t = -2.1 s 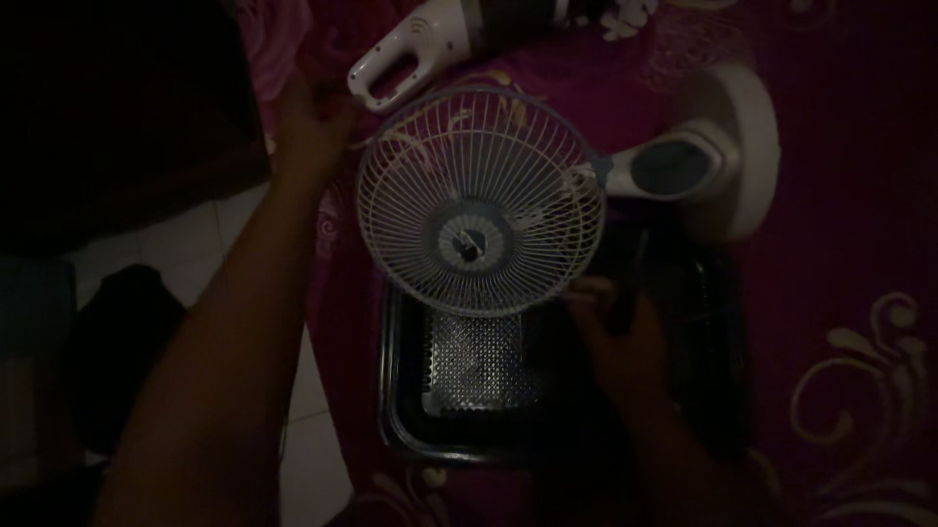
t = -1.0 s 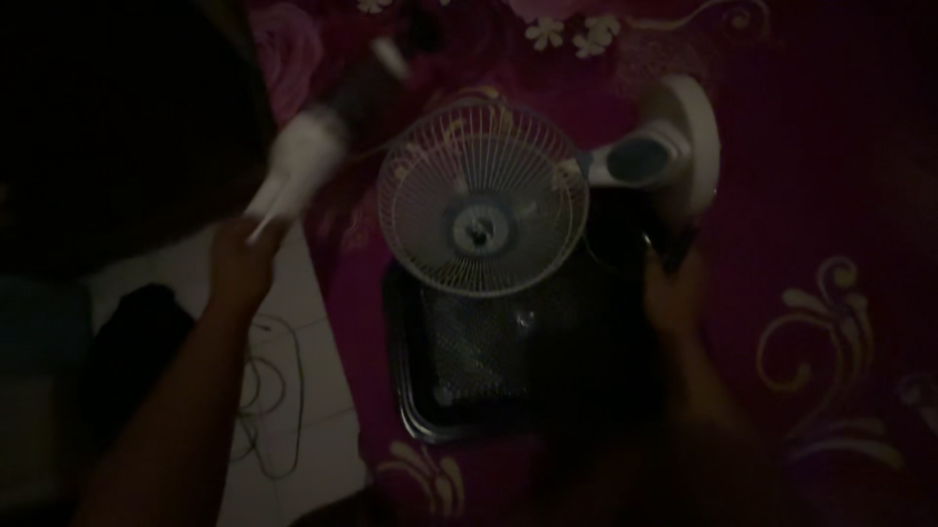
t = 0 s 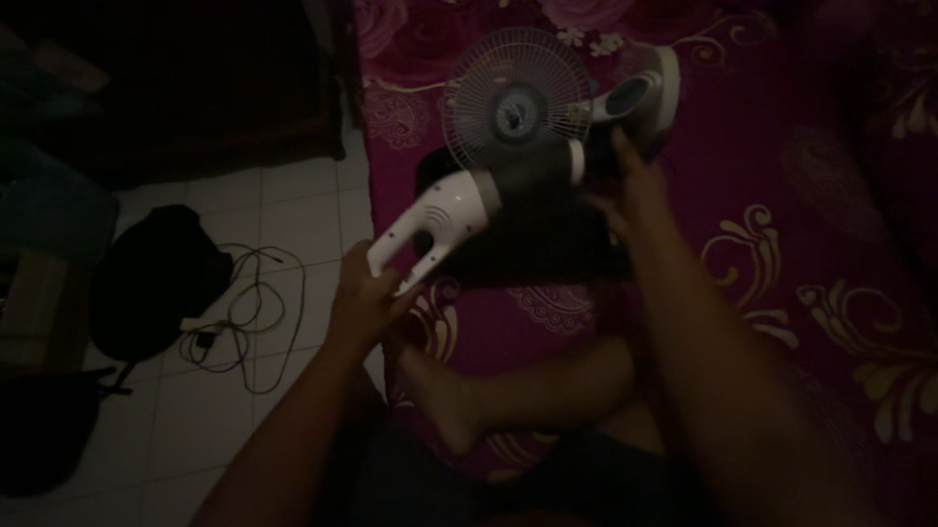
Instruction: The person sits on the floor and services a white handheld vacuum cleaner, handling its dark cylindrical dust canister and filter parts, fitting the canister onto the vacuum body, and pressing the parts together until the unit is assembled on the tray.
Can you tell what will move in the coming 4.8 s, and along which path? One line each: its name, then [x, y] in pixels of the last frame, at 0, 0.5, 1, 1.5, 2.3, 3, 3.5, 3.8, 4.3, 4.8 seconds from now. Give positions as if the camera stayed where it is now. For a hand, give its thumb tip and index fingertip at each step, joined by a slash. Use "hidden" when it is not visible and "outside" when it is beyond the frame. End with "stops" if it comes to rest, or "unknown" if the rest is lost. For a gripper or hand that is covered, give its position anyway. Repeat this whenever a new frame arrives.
white vacuum body with handle: [432, 231] [444, 247] [455, 246] [471, 233] [449, 235] [456, 234] [435, 230] [449, 220] [467, 221] [460, 214]
dark dust canister with white ring and nozzle: [539, 170] [549, 188] [562, 175] [559, 174] [541, 183] [552, 179] [572, 163] [566, 169] [581, 163] [567, 154]
dark-handled screwdriver: [649, 146] [642, 168] [656, 158] [631, 170] [610, 172] [621, 175] [643, 173] [643, 172] [665, 160] [642, 181]
left hand: [417, 291]/[397, 275] [429, 300]/[384, 235] [462, 298]/[416, 248] [490, 272]/[461, 202] [463, 274]/[444, 203] [467, 274]/[449, 202] [453, 265]/[423, 200] [463, 255]/[431, 195] [471, 258]/[449, 199] [460, 252]/[424, 188]
right hand: [617, 127]/[606, 131] [602, 170]/[618, 150] [610, 166]/[622, 155] [588, 169]/[603, 158] [569, 185]/[582, 178] [582, 185]/[598, 175] [612, 172]/[635, 159] [605, 178]/[637, 162] [620, 178]/[649, 164] [608, 179]/[650, 175]

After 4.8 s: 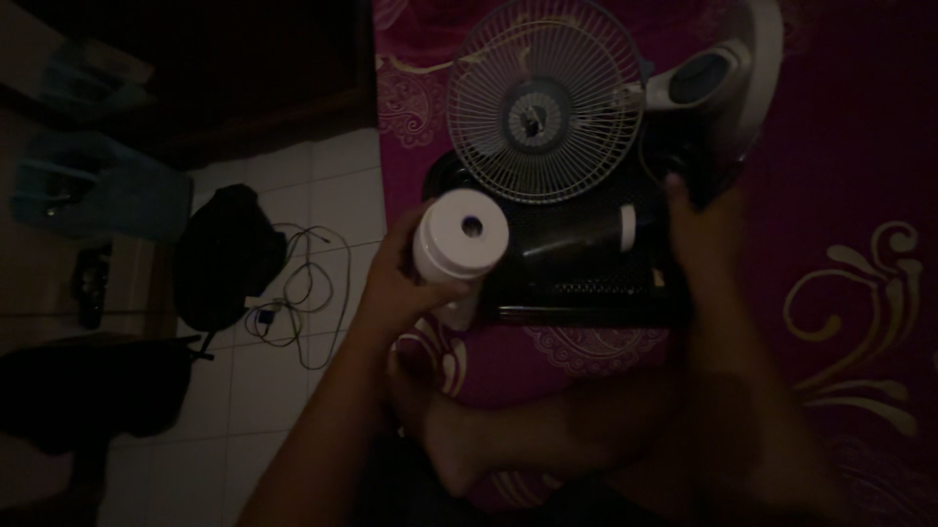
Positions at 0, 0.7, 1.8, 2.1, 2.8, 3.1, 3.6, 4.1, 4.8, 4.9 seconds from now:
white vacuum body with handle: [459, 252] [468, 295] [506, 278] [502, 267] [493, 257] [491, 273] [517, 282] [525, 273] [539, 377] [528, 379]
dark dust canister with white ring and nozzle: [579, 234] [579, 234] [579, 234] [579, 234] [579, 234] [571, 221] [568, 232] [582, 209] [575, 217] [568, 225]
dark-handled screwdriver: [718, 179] [604, 209] [601, 228] [599, 223] [632, 200] [635, 187] [625, 196] [648, 179] [638, 186] [630, 188]
left hand: [464, 291]/[427, 209] [424, 247]/[422, 231] [512, 338]/[465, 226] [496, 292]/[438, 227] [430, 249]/[445, 247] [451, 237]/[450, 249] [476, 260]/[442, 243] [507, 325]/[498, 240] [512, 420]/[521, 366] [520, 361]/[512, 324]
right hand: [671, 178]/[733, 168] [585, 214]/[572, 229] [559, 295]/[586, 257] [550, 267]/[583, 244] [589, 232]/[601, 209] [598, 232]/[638, 162] [604, 262]/[625, 205] [608, 246]/[643, 176] [599, 254]/[631, 182] [597, 263]/[627, 191]

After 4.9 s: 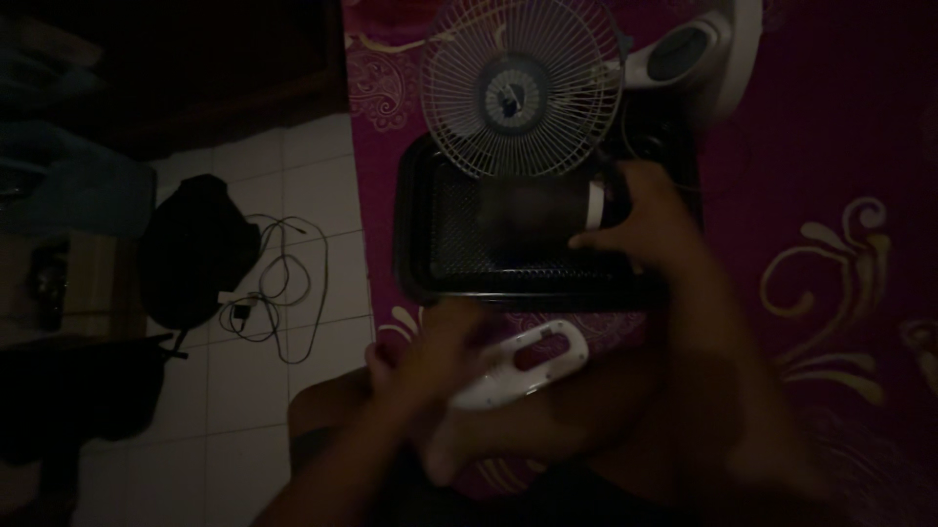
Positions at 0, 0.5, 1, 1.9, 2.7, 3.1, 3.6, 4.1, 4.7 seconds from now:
dark dust canister with white ring and nozzle: [548, 208] [532, 225] [523, 226] [536, 233] [590, 243] stops
small grey vacuum filter: hidden hidden [462, 232] [433, 236] [464, 247] [461, 247] [428, 237] [455, 235] [439, 232]
dark-handled screwdriver: [610, 170] [588, 181] [574, 190] [584, 190] [661, 202] [665, 197] hidden hidden hidden
small black cleaning brush: [627, 261] [627, 261] [627, 261] [627, 261] [627, 261] [627, 261] [615, 233] [623, 228] [488, 220]
left hand: [503, 348]/[494, 311] [473, 223]/[485, 217] [468, 227]/[481, 219] [406, 223]/[425, 229] [477, 275]/[459, 241] [472, 279]/[446, 216] [445, 258]/[404, 222] [474, 256]/[433, 216] [458, 252]/[418, 215]
right hand: [578, 247]/[607, 173] [571, 258]/[587, 179] [559, 261]/[574, 187] [573, 261]/[589, 204] [627, 233]/[659, 216] [650, 219]/[673, 212] [610, 257]/[664, 211] [633, 251]/[661, 211] [523, 241]/[534, 194]

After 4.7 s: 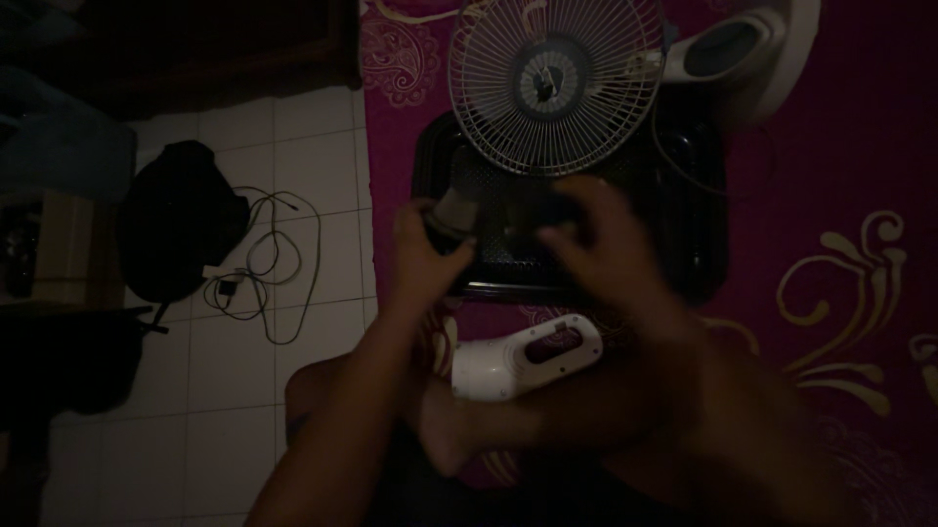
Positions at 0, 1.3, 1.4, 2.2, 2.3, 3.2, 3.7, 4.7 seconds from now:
small black cleaning brush: [557, 212] [491, 237] [493, 230] [492, 233] [487, 237] [494, 220] [488, 222] [512, 210]
left hand: [470, 239]/[431, 198] [469, 253]/[429, 202] [465, 245]/[432, 209] [438, 212]/[435, 224] [431, 210]/[454, 218] [426, 196]/[460, 218] [435, 199]/[471, 242] [437, 170]/[489, 218]
right hand: [545, 234]/[561, 185] [484, 251]/[495, 222] [486, 249]/[498, 219] [482, 254]/[494, 222] [479, 254]/[491, 221] [493, 241]/[498, 211] [489, 249]/[492, 217] [521, 228]/[522, 192]

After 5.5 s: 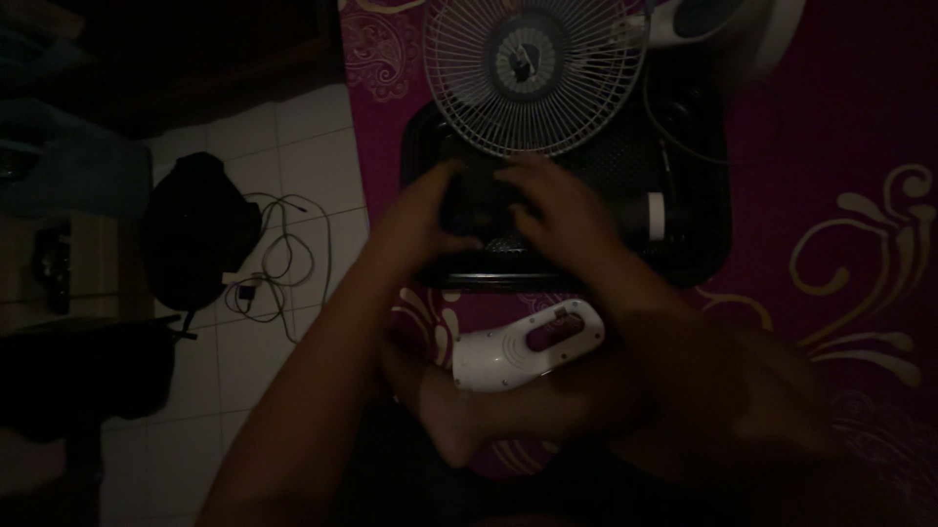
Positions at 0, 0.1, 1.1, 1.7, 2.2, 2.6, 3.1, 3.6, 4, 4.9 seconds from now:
dark dust canister with white ring and nozzle: [627, 215] [627, 215] [627, 215] [627, 215] [627, 215] [627, 215] [627, 215] [627, 215] [627, 215] [580, 179]
small grey vacuum filter: [466, 205] [462, 201] [449, 208] [446, 204] [469, 217] [477, 228] [449, 197] [453, 192] [459, 220] hidden
small black cleaning brush: [501, 195] [499, 194] [493, 217] [492, 221] [508, 195] [525, 197] [527, 211] [512, 192] [642, 130] [628, 143]
left hand: [477, 249]/[466, 162] [477, 245]/[459, 161] [478, 234]/[428, 191] [409, 190]/[463, 179] [444, 201]/[467, 184] [464, 202]/[490, 208] [488, 208]/[442, 176] [419, 177]/[469, 175] [482, 244]/[439, 204] [544, 207]/[525, 190]
right hand: [521, 213]/[507, 172] [518, 212]/[504, 171] [493, 230]/[488, 189] [491, 240]/[486, 196] [524, 201]/[514, 185] [543, 204]/[523, 188] [527, 221]/[522, 186] [508, 218]/[515, 173] [641, 154]/[649, 109] [621, 170]/[636, 115]

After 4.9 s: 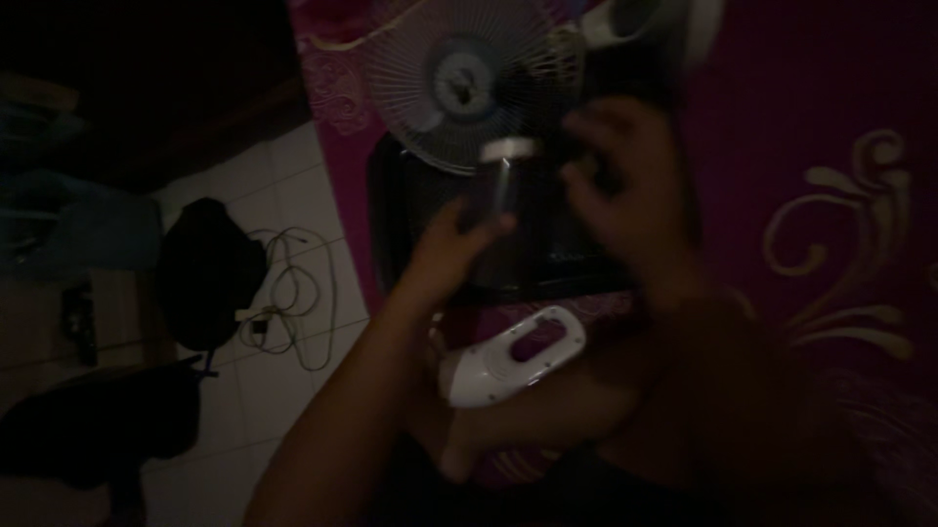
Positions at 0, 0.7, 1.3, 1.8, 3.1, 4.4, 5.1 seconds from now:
dark dust canister with white ring and nozzle: [503, 202] [429, 233] [427, 224] [432, 234] [428, 243] [423, 247] [430, 236]
small black cleaning brush: [572, 151] [527, 183] [514, 187] [504, 185] [515, 177] [511, 182] [539, 188]
left hand: [506, 220]/[492, 204] [401, 239]/[434, 190] [412, 226]/[422, 171] [435, 240]/[427, 195] [448, 280]/[413, 188] [440, 283]/[394, 200] [463, 264]/[423, 188]
right hand: [571, 176]/[574, 123] [513, 196]/[523, 150] [505, 206]/[509, 160] [499, 212]/[504, 164] [521, 195]/[521, 152] [511, 202]/[515, 164] [537, 216]/[534, 182]

